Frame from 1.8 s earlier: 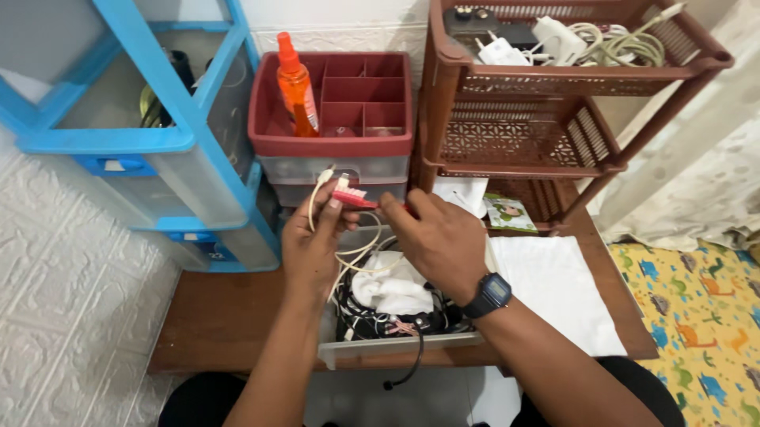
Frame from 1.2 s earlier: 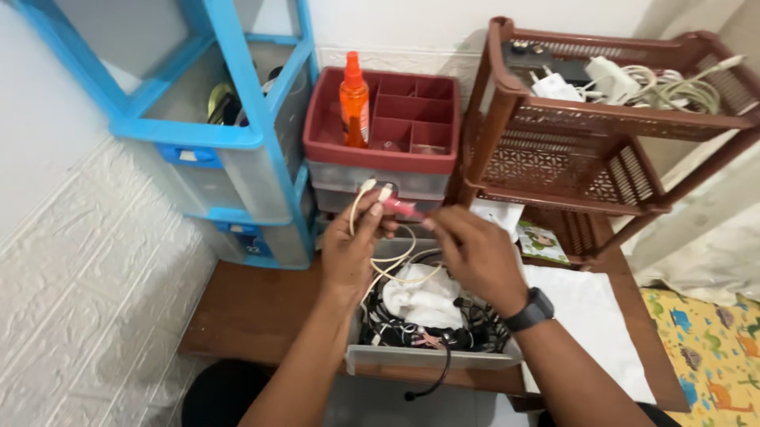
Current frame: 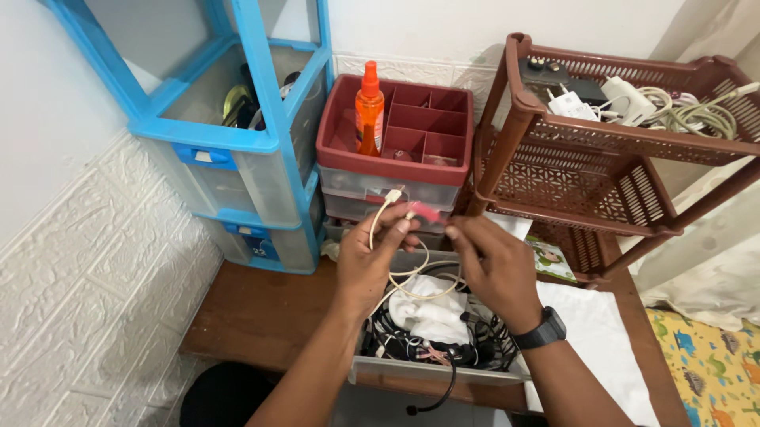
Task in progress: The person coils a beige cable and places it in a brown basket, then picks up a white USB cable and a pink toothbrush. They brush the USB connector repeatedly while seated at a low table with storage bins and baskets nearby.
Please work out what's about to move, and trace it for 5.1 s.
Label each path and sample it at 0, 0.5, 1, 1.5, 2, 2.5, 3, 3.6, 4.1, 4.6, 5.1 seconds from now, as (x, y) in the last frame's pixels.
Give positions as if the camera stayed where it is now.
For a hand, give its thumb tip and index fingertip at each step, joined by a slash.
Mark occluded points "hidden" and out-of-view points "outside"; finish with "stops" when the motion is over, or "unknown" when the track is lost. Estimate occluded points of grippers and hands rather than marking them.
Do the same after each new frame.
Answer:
white USB cable: (406, 273) (405, 272) (405, 273) (406, 271) (406, 271) (408, 271) (407, 268) (418, 282) (428, 278) (410, 276) (410, 275)
pink toothbrush: (439, 219) (435, 231) (439, 222) (437, 226) (442, 219) (438, 225) (466, 213) (464, 227) (466, 226) (438, 230) (438, 232)
left hand: (405, 225)/(409, 207) (406, 224)/(409, 207) (404, 223)/(406, 206) (403, 222)/(407, 205) (406, 225)/(404, 200) (405, 224)/(397, 193) (409, 225)/(401, 195) (428, 246)/(431, 226) (435, 246)/(436, 229) (405, 224)/(403, 208) (406, 228)/(406, 208)
right hand: (454, 232)/(452, 225) (452, 241)/(444, 234) (451, 232)/(450, 225) (446, 233)/(447, 228) (454, 231)/(452, 225) (448, 234)/(448, 229) (452, 232)/(465, 211) (452, 234)/(455, 231) (456, 231)/(457, 238) stops

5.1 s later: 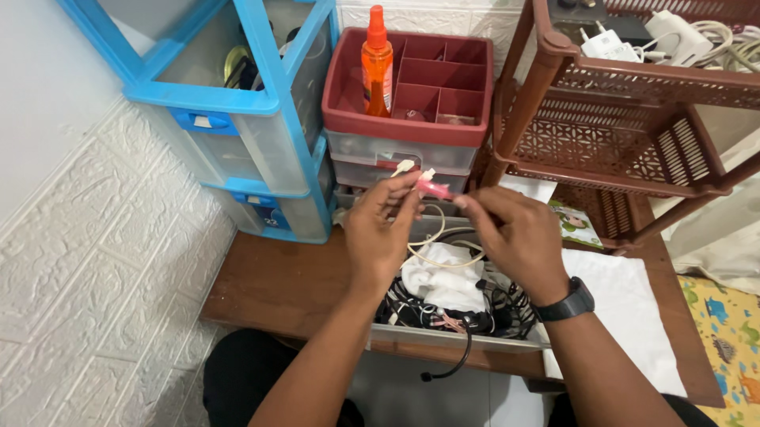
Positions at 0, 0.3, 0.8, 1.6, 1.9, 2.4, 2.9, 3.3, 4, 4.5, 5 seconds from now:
pink toothbrush: (451, 197) (457, 187) (447, 197) (455, 191) (453, 195) (462, 182) (451, 195) (453, 195) (456, 194) (459, 187) (453, 194)
right hand: (460, 202)/(466, 203) (468, 193)/(473, 195) (459, 203)/(466, 203) (467, 197)/(472, 198) (464, 200)/(471, 203) (473, 189)/(478, 195) (463, 202)/(468, 202) (465, 201)/(470, 202) (466, 200)/(470, 204) (471, 194)/(473, 194) (464, 200)/(469, 204)

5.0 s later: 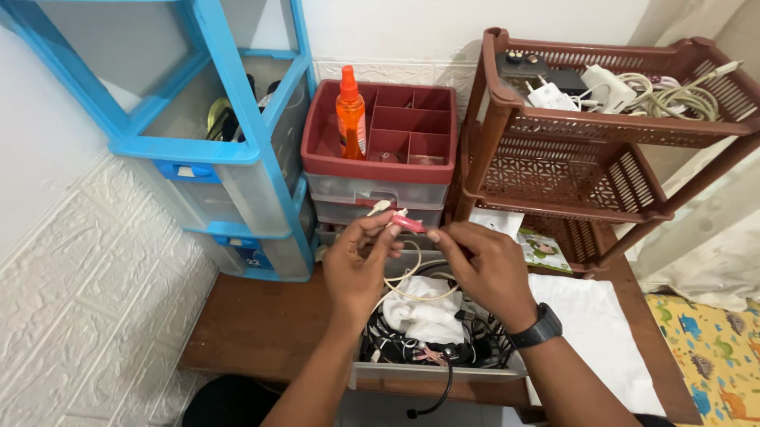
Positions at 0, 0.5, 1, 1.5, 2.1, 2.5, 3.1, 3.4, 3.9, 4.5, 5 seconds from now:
white USB cable: (401, 278) (400, 281) (420, 263) (415, 266) (398, 274) (415, 275) (425, 265) (401, 278) (401, 279) (402, 279) (407, 275)
pink toothbrush: (424, 230) (445, 211) (447, 226) (450, 230) (425, 228) (448, 205) (465, 205) (450, 199) (391, 104) (481, 45) (532, 219)
orange spray bottle: (350, 119) (350, 119) (350, 119) (350, 119) (350, 119) (350, 119) (350, 119) (350, 119) (350, 119) (435, 87) (479, 249)
left hand: (391, 230)/(391, 216) (393, 230)/(391, 219) (417, 249)/(421, 236) (421, 247)/(420, 233) (391, 235)/(382, 226) (414, 244)/(409, 231) (428, 253)/(422, 240) (381, 221)/(386, 203) (373, 219)/(389, 207) (369, 217)/(379, 209) (389, 226)/(391, 213)
right hand: (434, 235)/(439, 238) (454, 220)/(453, 229) (432, 241)/(430, 230) (435, 240)/(429, 226) (438, 232)/(437, 229) (458, 211)/(445, 212) (447, 221)/(437, 220) (433, 211)/(433, 216) (358, 130)/(380, 107) (437, 69)/(443, 36) (481, 208)/(466, 155)

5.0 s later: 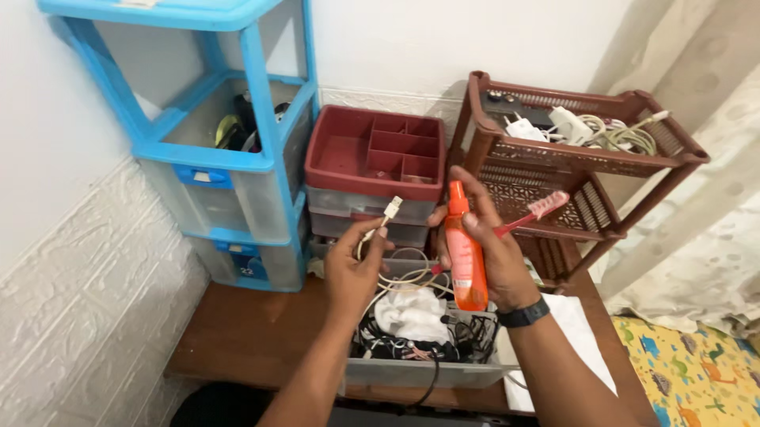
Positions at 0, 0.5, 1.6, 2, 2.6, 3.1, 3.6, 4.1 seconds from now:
white USB cable: (398, 279) (402, 284) (399, 291) (396, 286) (400, 279) (396, 282) (389, 285) (401, 298)
pink toothbrush: (508, 227) (445, 268) (431, 271) (433, 255) (375, 90) (347, 102) (417, 195) (436, 227)
orange spray bottle: (464, 251) (446, 244) (431, 251) (433, 235) (358, 134) (353, 140) stops
left hand: (383, 233)/(385, 223) (393, 241)/(390, 229) (386, 235)/(395, 234) (384, 233)/(390, 231) (372, 231)/(373, 226) (370, 226)/(373, 222) (369, 227)/(377, 221) (406, 247)/(411, 239)
right hand: (467, 215)/(455, 172) (424, 244)/(436, 216) (411, 249)/(419, 228) (410, 237)/(422, 213) (355, 87)/(368, 88) (337, 114)/(364, 121) (423, 204)/(413, 212) (420, 233)/(424, 237)

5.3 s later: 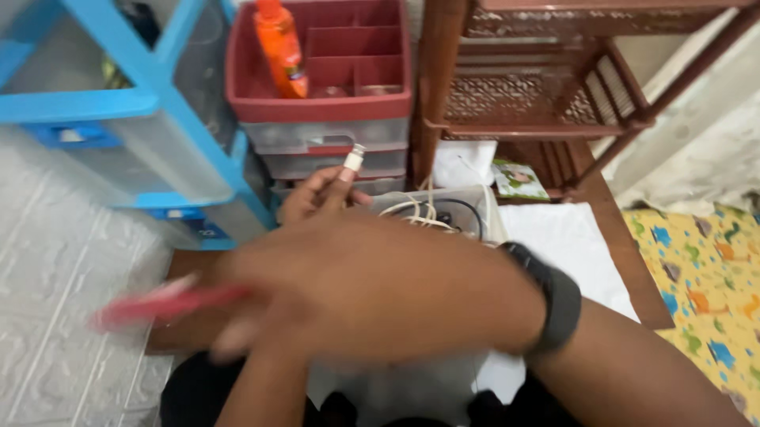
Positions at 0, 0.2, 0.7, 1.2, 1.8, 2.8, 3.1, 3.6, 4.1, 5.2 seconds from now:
white USB cable: (354, 166) (357, 236) (356, 235) (355, 239) stops
pink toothbrush: (208, 298) (344, 176) (375, 177) (378, 180) (377, 184) (386, 164) (378, 180) (390, 159) (377, 183) (378, 177)
right hand: (305, 341)/(287, 310) (358, 186)/(351, 184) (388, 185)/(394, 192) (393, 183)/(402, 194) (390, 184)/(403, 197) (393, 178)/(403, 191) (393, 182)/(404, 193) (396, 178)/(409, 190) (393, 180)/(407, 192) (390, 184)/(400, 193)

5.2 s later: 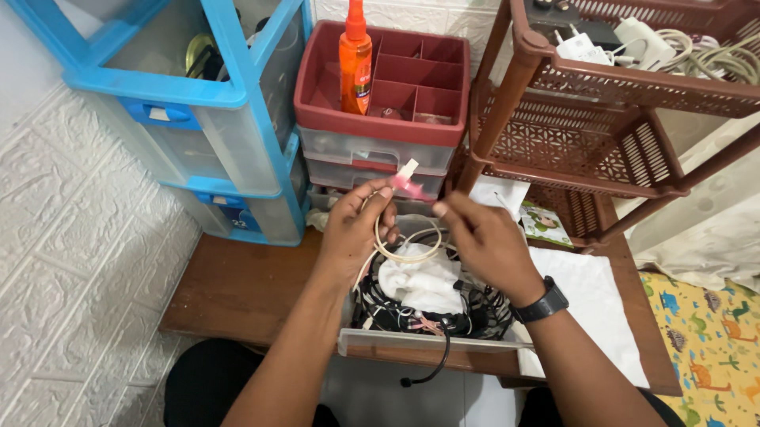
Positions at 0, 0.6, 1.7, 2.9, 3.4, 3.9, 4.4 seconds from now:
white USB cable: (386, 251) (385, 250) (387, 251) (416, 263) (400, 249) stops
pink toothbrush: (427, 199) (427, 203) (434, 195) (465, 184) (444, 187) (428, 202) (441, 191)
left hand: (389, 191)/(401, 185) (387, 191)/(400, 180) (388, 191)/(401, 184) (432, 215)/(440, 210) (399, 195)/(411, 186) stops
right hand: (439, 207)/(444, 217) (441, 206)/(448, 222) (443, 206)/(450, 218) (454, 198)/(447, 203) (452, 201)/(449, 213) (444, 207)/(447, 220) (449, 201)/(450, 212)

